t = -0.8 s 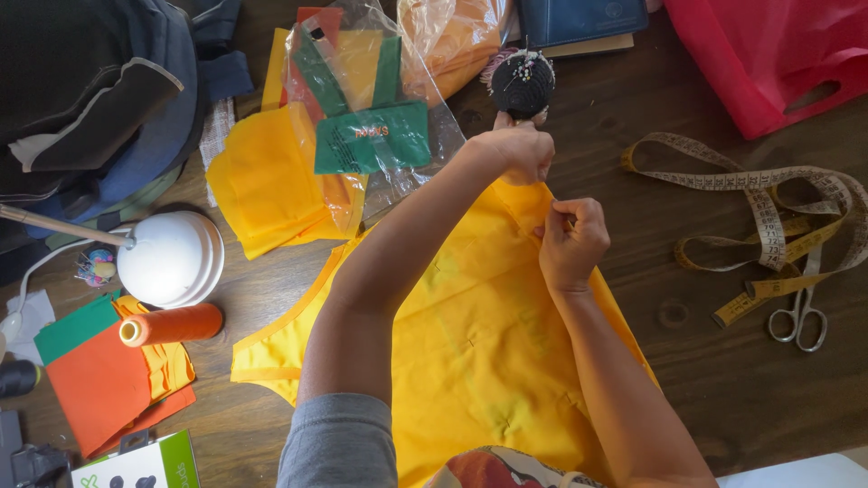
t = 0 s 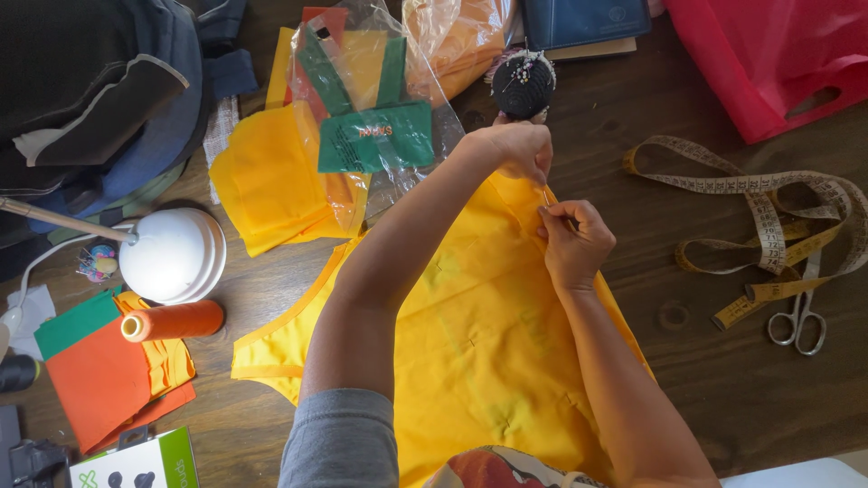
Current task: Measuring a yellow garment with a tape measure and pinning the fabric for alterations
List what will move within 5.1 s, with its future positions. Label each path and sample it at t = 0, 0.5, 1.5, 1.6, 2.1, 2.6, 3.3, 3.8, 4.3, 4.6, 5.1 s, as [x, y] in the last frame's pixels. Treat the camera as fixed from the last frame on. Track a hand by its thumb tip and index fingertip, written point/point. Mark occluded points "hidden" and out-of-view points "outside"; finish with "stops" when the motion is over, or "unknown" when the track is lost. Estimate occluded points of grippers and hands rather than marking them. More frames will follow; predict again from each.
yellow sleeveless garment: [461, 332] [460, 332] [462, 331] [461, 332] [461, 331] [463, 331] [458, 327] [460, 339] [462, 355] [457, 351] [452, 353]
left hand: [546, 182]/[544, 179] [543, 189]/[545, 183] [543, 177]/[552, 185] [543, 178]/[551, 185] [544, 181]/[551, 185] [551, 188]/[558, 181] [529, 153]/[524, 147] [562, 205]/[552, 176] [600, 274]/[599, 223] [618, 300]/[620, 252] [630, 365]/[619, 299]
right hand: [546, 205]/[550, 213] [543, 204]/[553, 211] [543, 204]/[558, 209] [544, 202]/[560, 207] [551, 200]/[559, 202] [548, 200]/[559, 201] [563, 217]/[567, 210] [606, 256]/[606, 242] [566, 379]/[610, 325] [583, 407]/[631, 358] [627, 487]/[668, 433]

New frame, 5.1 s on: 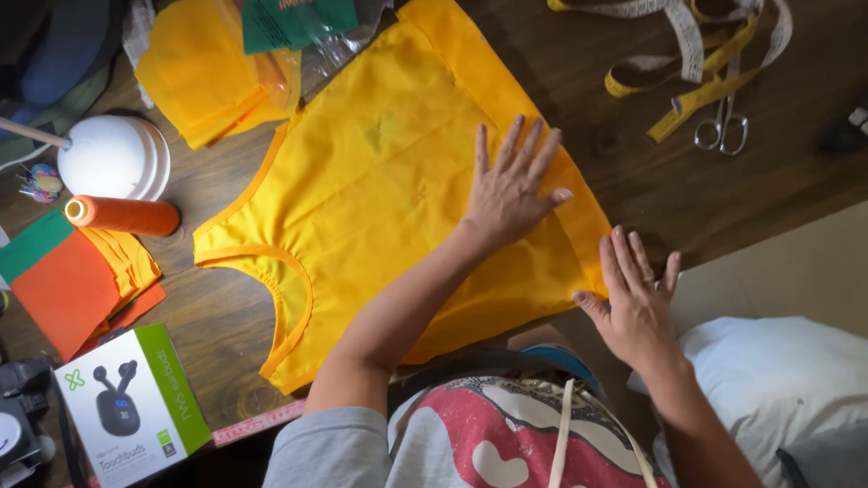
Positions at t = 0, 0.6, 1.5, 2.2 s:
yellow sleeveless garment: [400, 210] [416, 210] [421, 217] [438, 222]
left hand: [566, 192]/[551, 133] [618, 275]/[608, 222] [621, 237]/[593, 199] [602, 290]/[594, 274]
right hand: [571, 296]/[602, 241] [652, 280]/[635, 267] [611, 174]/[587, 185] [652, 262]/[634, 272]

